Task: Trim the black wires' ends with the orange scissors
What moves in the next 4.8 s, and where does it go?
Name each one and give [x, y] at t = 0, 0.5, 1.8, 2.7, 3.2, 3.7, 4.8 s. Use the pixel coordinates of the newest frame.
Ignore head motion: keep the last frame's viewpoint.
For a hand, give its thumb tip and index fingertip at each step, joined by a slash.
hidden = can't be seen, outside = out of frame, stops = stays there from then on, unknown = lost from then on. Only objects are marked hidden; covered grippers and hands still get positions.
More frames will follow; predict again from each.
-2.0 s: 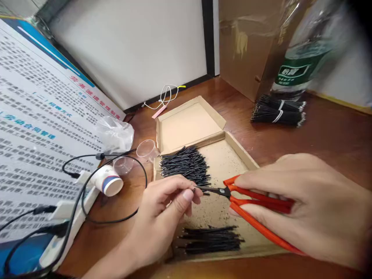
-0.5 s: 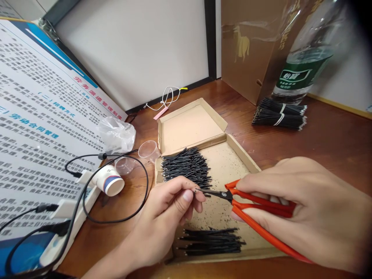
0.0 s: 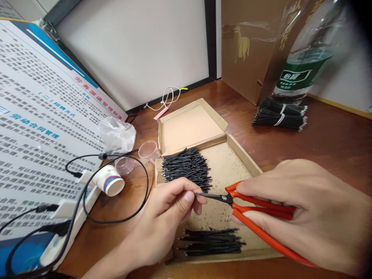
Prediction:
orange-handled scissors: [249, 207] [250, 206] [250, 205] [248, 204] [248, 188] [249, 176] [252, 202]
short black wire: [195, 195] [194, 194] [197, 192] [198, 193] [191, 186] [183, 159] hidden
left hand: [197, 189]/[203, 209] [195, 186]/[202, 202] [199, 191]/[198, 199] [203, 192]/[199, 200] [188, 184]/[192, 189] [186, 158]/[182, 169] [209, 199]/[204, 204]
right hand: [242, 196]/[240, 209] [241, 199]/[238, 208] [241, 198]/[241, 206] [240, 196]/[250, 214] [245, 180]/[252, 199] [239, 174]/[240, 184] [241, 195]/[243, 205]

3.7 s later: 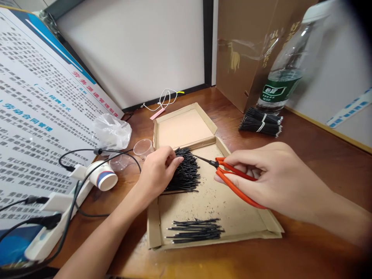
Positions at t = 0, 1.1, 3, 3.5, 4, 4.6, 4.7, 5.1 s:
orange-handled scissors: [230, 172] [232, 193] [231, 196] stops
left hand: [179, 157]/[175, 167] [196, 191]/[192, 196] [193, 187]/[193, 197] [193, 186]/[194, 197] [192, 184]/[195, 198] [191, 184]/[193, 200] [191, 185]/[193, 200] [191, 186]/[195, 202]
right hand: [222, 170]/[223, 179] [223, 188]/[224, 197] [221, 190]/[220, 197] unknown

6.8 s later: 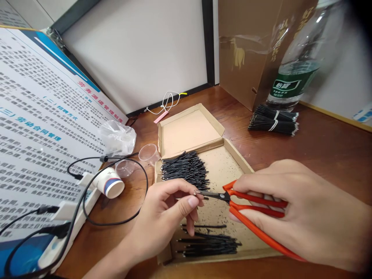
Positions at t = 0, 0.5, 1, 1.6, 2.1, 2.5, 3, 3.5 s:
orange-handled scissors: [245, 205] [244, 205] [245, 206] [243, 202] [243, 186] [243, 184] [243, 183] [246, 187]
short black wire: [196, 195] [196, 194] [196, 197] [199, 197] [186, 157] [190, 166] hidden hidden
short black wire: [205, 226] [205, 226] [205, 226] [205, 226] [205, 226] [205, 226] [217, 219] [208, 206]
left hand: [205, 196]/[202, 206] [204, 196]/[200, 205] [205, 198]/[198, 204] [203, 197]/[196, 202] [182, 158]/[186, 162] [188, 169]/[192, 173] [207, 212]/[214, 222] [205, 207]/[210, 212]
right hand: [237, 199]/[235, 206] [235, 199]/[235, 208] [236, 202]/[241, 213] [232, 194]/[241, 210] [235, 180]/[236, 191] unknown

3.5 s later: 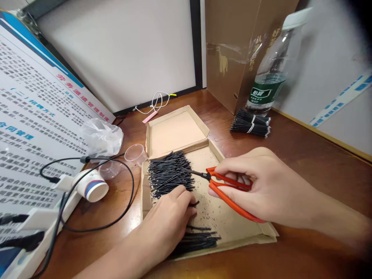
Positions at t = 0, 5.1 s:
orange-handled scissors: [224, 185] [220, 200]
short black wire: [192, 205] [178, 190]
left hand: [190, 207]/[195, 211] [179, 191]/[181, 197]
right hand: [210, 181]/[218, 189] [212, 194]/[218, 206]

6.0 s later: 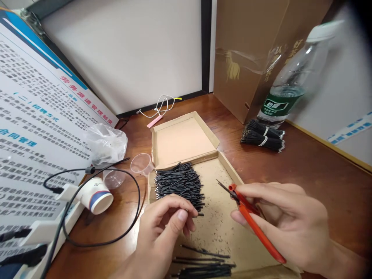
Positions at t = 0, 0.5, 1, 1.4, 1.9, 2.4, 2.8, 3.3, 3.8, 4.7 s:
orange-handled scissors: [245, 211] [233, 222] [232, 232] [233, 232] [233, 231] [233, 232] [234, 234] [234, 233] [233, 230] [235, 225]
left hand: [187, 208]/[196, 214] [187, 209]/[188, 215] [196, 213]/[199, 225] [195, 214]/[201, 225] [196, 214]/[200, 222] [196, 216]/[196, 224] [197, 215]/[197, 222] [195, 214]/[195, 222] [194, 215]/[195, 224] [187, 207]/[190, 214]
right hand: [231, 206]/[238, 207] [228, 216]/[229, 229] [223, 226]/[234, 242] [221, 234]/[234, 244] [227, 223]/[229, 236] [232, 226]/[236, 245] [232, 227]/[236, 248] [233, 226]/[241, 247] [230, 222]/[234, 240] [230, 218]/[231, 233]

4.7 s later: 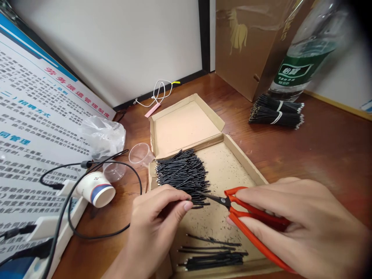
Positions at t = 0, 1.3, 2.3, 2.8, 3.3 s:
orange-handled scissors: [245, 213] [250, 203] [247, 219] [246, 227] [246, 228]
short black wire: hidden [218, 226] [192, 206] [194, 210] [196, 211]
left hand: [189, 197]/[193, 204] [200, 222]/[209, 238] [196, 209]/[196, 215] [201, 210]/[196, 219] [203, 212]/[195, 221]
right hand: [239, 206]/[240, 222] [242, 194]/[258, 216] unknown

